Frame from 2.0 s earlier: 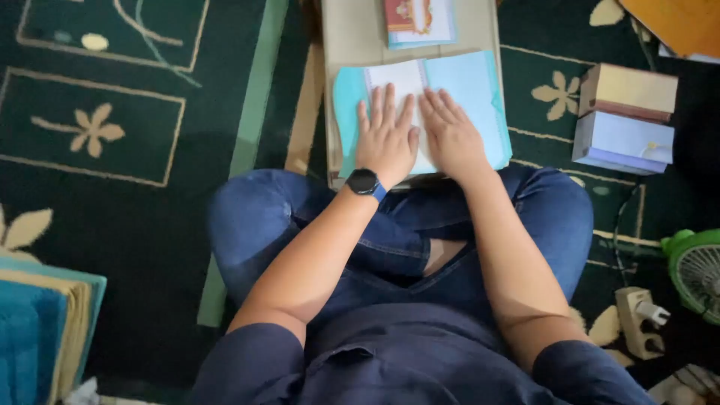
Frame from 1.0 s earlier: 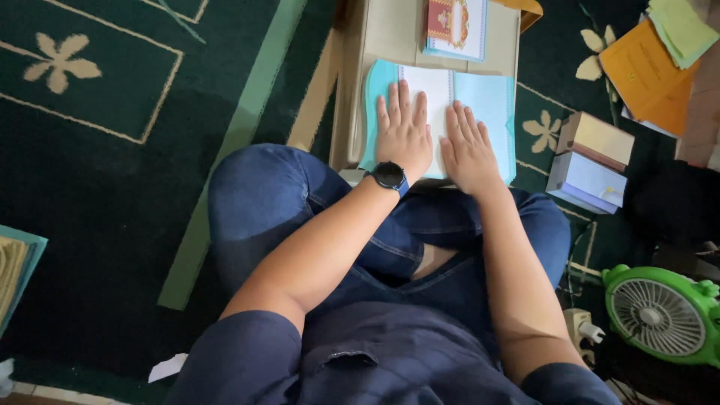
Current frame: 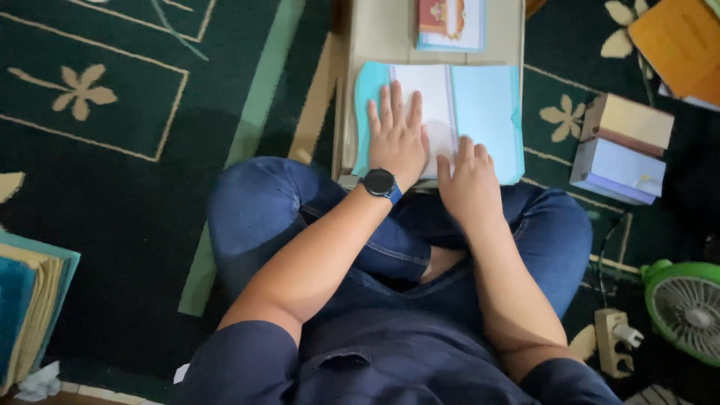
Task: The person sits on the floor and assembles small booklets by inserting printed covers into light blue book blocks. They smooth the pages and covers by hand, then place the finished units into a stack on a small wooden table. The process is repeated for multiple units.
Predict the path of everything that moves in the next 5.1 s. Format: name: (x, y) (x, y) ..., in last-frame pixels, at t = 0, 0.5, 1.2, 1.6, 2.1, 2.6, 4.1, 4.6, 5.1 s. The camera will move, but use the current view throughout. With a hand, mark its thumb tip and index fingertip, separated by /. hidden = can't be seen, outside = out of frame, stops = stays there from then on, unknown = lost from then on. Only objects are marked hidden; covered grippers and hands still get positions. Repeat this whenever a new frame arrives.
white and turquoise folded card with red and gold emblem: (423, 120) (443, 114) (420, 128) (411, 123) (412, 126) (416, 125) (418, 126) (415, 123) (407, 123)
left hand: (423, 126)/(417, 92) (445, 125)/(441, 128) (431, 129)/(438, 102) (433, 131)/(432, 97) (427, 126)/(430, 95) (422, 126)/(424, 95) (432, 141)/(454, 145) (438, 138)/(448, 140) (433, 124)/(424, 90)
right hand: (438, 159)/(459, 143) (494, 151)/(506, 130) (456, 142)/(466, 119) (454, 141)/(435, 112) (458, 158)/(441, 121) (446, 112)/(427, 76) (491, 147)/(492, 124) (481, 161)/(479, 132) (447, 157)/(436, 128)

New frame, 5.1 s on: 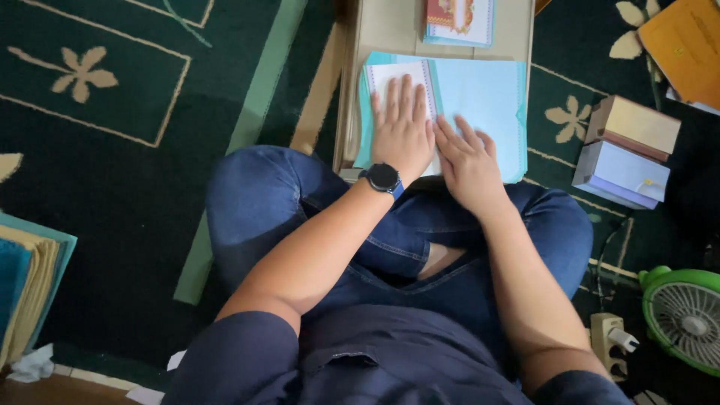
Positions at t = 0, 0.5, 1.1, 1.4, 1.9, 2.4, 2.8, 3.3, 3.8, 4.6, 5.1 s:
white and turquoise folded card with red and gold emblem: (403, 118) (404, 122) (417, 123) (479, 123) (505, 72) outside (465, 8) (476, 8) stops
white and turquoise folded card with red and gold emblem: (461, 111) (461, 111) (461, 111) (461, 111) (461, 111) (461, 111) (461, 111) (461, 111) (477, 121) (440, 122) (433, 129)
left hand: (429, 120)/(421, 85) (422, 123)/(417, 89) (426, 183)/(427, 141) (457, 134)/(480, 118) (445, 116)/(444, 103) (451, 136)/(451, 112) (457, 149)/(464, 141) (474, 159)/(475, 118) (463, 159)/(466, 122) (450, 132)/(450, 97) (446, 133)/(449, 102)
right hand: (442, 155)/(432, 124) (430, 123)/(428, 86) (504, 159)/(501, 123) (516, 148)/(541, 113) (462, 158)/(473, 127) (537, 9)/(539, 4) (492, 36)/(516, 14) (530, 139)/(555, 125) (535, 142)/(529, 119) (468, 146)/(458, 113) (467, 136)/(460, 100)

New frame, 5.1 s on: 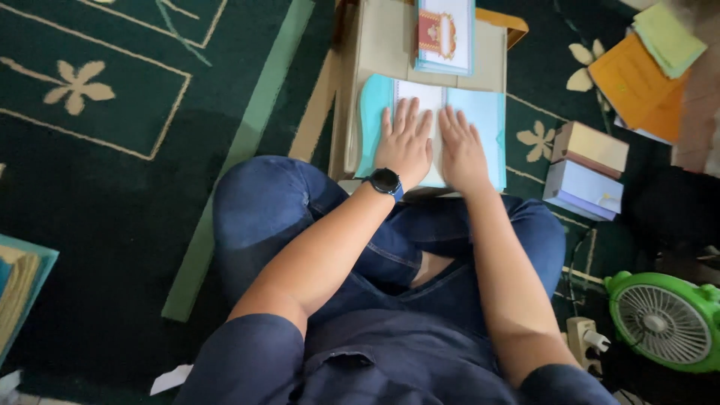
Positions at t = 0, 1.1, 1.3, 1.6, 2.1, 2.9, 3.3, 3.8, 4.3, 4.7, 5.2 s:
white and turquoise folded card with red and gold emblem: (417, 134) (423, 134) (425, 132) (429, 129) (461, 121) (420, 125) (413, 125) (408, 131) (405, 133) (405, 136) (413, 135)
left hand: (428, 139)/(429, 112) (428, 138)/(432, 111) (428, 138)/(434, 111) (428, 138)/(435, 107) (451, 119)/(455, 118) (445, 126)/(438, 88) (434, 128)/(430, 104) (425, 128)/(425, 100) (425, 132)/(417, 102) (419, 132)/(420, 104) (417, 132)/(423, 112)
right hand: (446, 143)/(439, 111) (456, 195)/(445, 160) (448, 182)/(451, 181) (462, 155)/(466, 146) (496, 145)/(519, 116) (454, 143)/(455, 125) (444, 145)/(438, 127) (442, 135)/(430, 105) (435, 128)/(421, 96) (441, 149)/(428, 115) (436, 124)/(426, 94)

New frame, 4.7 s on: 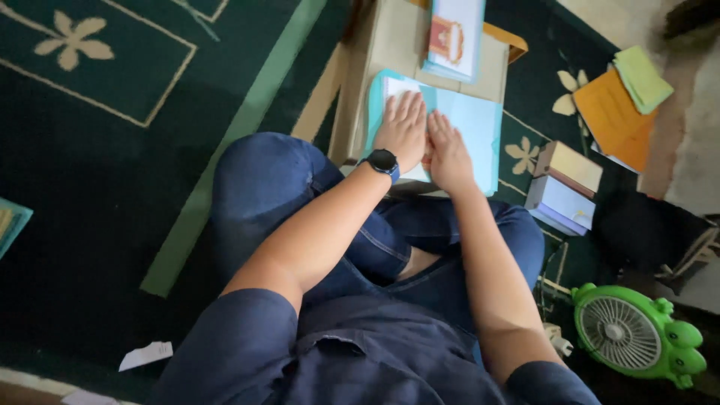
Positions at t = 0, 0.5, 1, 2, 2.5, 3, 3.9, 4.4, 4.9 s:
white and turquoise folded card with red and gold emblem: (405, 130) (412, 131) (420, 118) (410, 121) (408, 129) (414, 123) (577, 27) (466, 17) (478, 22)
left hand: (418, 129)/(423, 102) (417, 128)/(425, 110) (430, 122)/(442, 124) (424, 122)/(426, 98) (425, 121)/(419, 96) (416, 155)/(420, 125) (470, 148)/(476, 124) (458, 146)/(463, 124) (462, 146)/(468, 126)
right hand: (437, 149)/(429, 114) (435, 124)/(430, 93) (486, 132)/(476, 117) (439, 150)/(441, 127) (428, 123)/(431, 92) (446, 164)/(442, 139) (551, 66)/(586, 32) (444, 43)/(449, 23) (498, 104)/(509, 84)

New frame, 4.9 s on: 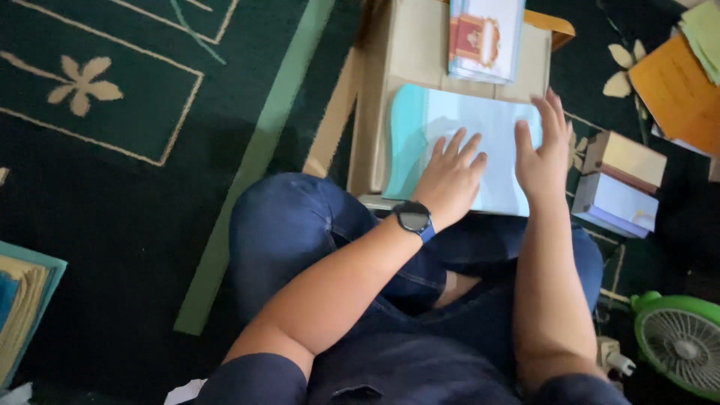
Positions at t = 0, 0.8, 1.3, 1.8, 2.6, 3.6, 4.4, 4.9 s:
white and turquoise folded card with red and gold emblem: (465, 150) (483, 144) (444, 146) (443, 147) (444, 147) (478, 140) (475, 136) (421, 151)
left hand: (475, 178)/(482, 156) (497, 154)/(486, 142) (451, 156)/(448, 123) (456, 157)/(454, 122) (454, 152)/(454, 122) (476, 155)/(494, 138) (451, 131)/(447, 88) (436, 141)/(443, 104)
right hand: (519, 125)/(532, 100) (578, 178)/(511, 157) (475, 190)/(470, 167) (475, 152)/(474, 118) (465, 159)/(473, 126) (508, 177)/(549, 145) (482, 173)/(493, 152) (462, 175)/(448, 168)

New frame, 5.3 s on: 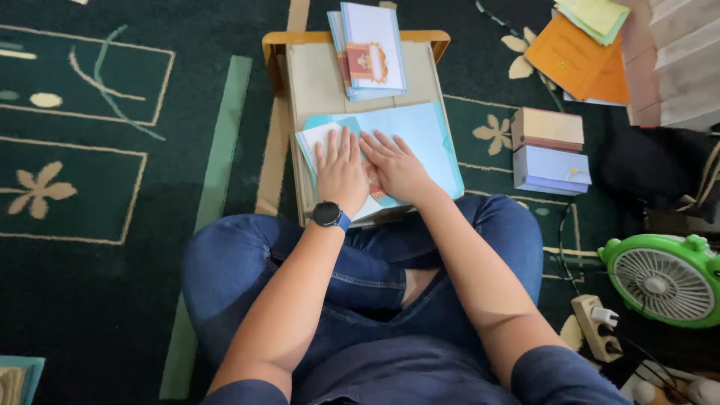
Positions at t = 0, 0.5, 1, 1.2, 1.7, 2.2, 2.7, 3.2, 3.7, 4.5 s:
left hand: (359, 164)/(354, 136) (354, 165)/(344, 135) (348, 164)/(346, 140) (348, 163)/(348, 146) (349, 162)/(349, 150) (354, 161)/(368, 129) (362, 165)/(379, 157) (365, 149)/(368, 157) (352, 159)/(336, 136) (352, 157)/(335, 132)
right hand: (376, 167)/(359, 139) (378, 164)/(355, 136) (386, 182)/(365, 153) (389, 187)/(367, 159) (375, 156)/(351, 126) (391, 165)/(388, 137) (398, 166)/(397, 147) (392, 153)/(375, 167) (361, 156)/(342, 132) (357, 157)/(349, 124)

